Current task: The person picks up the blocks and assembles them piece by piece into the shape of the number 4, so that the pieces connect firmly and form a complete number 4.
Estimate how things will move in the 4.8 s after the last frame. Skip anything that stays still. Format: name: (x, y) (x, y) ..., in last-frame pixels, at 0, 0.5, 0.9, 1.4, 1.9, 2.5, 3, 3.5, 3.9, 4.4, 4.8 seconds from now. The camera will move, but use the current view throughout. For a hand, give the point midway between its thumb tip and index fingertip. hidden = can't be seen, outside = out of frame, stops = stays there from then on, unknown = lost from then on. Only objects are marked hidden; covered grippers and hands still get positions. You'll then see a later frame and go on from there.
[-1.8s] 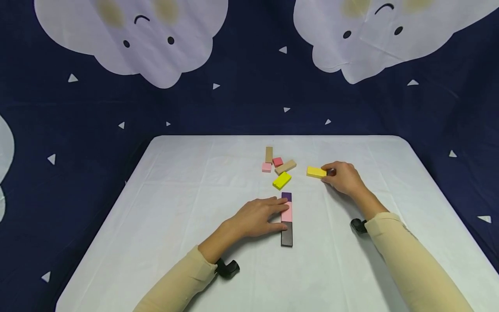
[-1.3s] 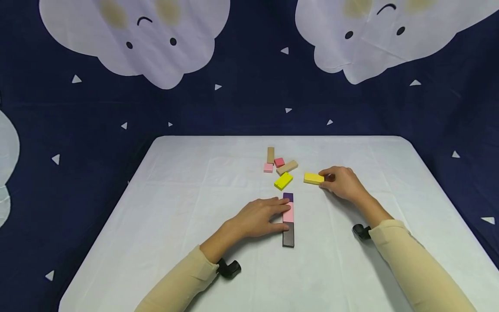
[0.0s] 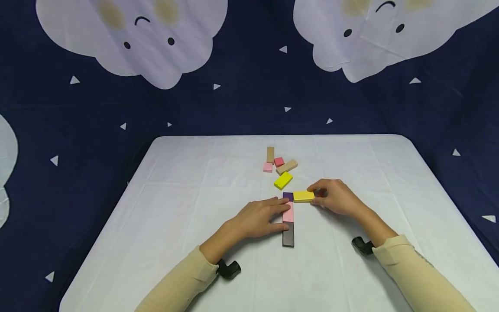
right hand: (311, 197) (310, 200) (310, 200) (310, 201) (308, 192) (306, 178) (304, 170) (299, 165) (296, 163) stops

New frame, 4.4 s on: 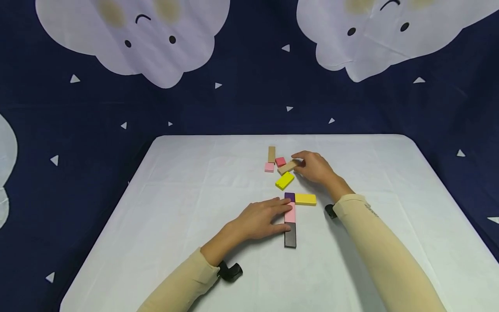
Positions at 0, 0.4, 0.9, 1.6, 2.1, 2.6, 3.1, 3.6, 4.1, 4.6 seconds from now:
natural wood rectangular block: (288, 166) (288, 168) (288, 168) (292, 170) (289, 170) (290, 173) stops
right hand: (294, 163) (295, 166) (294, 169) (295, 172) (291, 170) (289, 171) (290, 172) (288, 174) (290, 182) (291, 188)

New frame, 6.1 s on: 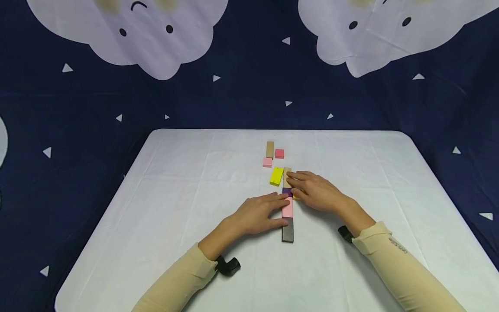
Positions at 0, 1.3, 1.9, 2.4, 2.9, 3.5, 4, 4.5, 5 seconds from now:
right hand: (290, 186) (291, 184) (290, 187) (290, 190) (293, 201) (294, 208) stops

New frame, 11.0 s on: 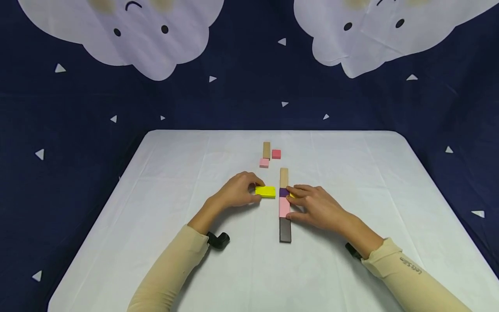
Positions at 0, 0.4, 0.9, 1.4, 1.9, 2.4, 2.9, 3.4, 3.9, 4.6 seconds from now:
small light pink square block: (264, 162) (264, 162) (264, 162) (264, 162) (264, 162) (264, 162) (264, 162) (263, 165) (256, 169) (254, 180)
left hand: (262, 192) (266, 193) (266, 192) (259, 172) (261, 164) (264, 164) (264, 163) (263, 165) (257, 170) (254, 182)

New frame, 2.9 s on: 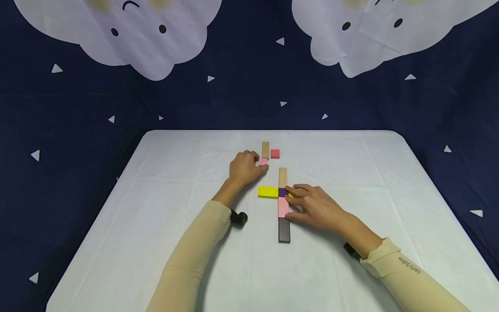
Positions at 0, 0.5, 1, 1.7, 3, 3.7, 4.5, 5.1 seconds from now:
small light pink square block: (263, 162) (261, 164) (255, 169) (253, 180) (252, 188) stops
left hand: (263, 163) (261, 165) (256, 170) (253, 182) (252, 189) stops

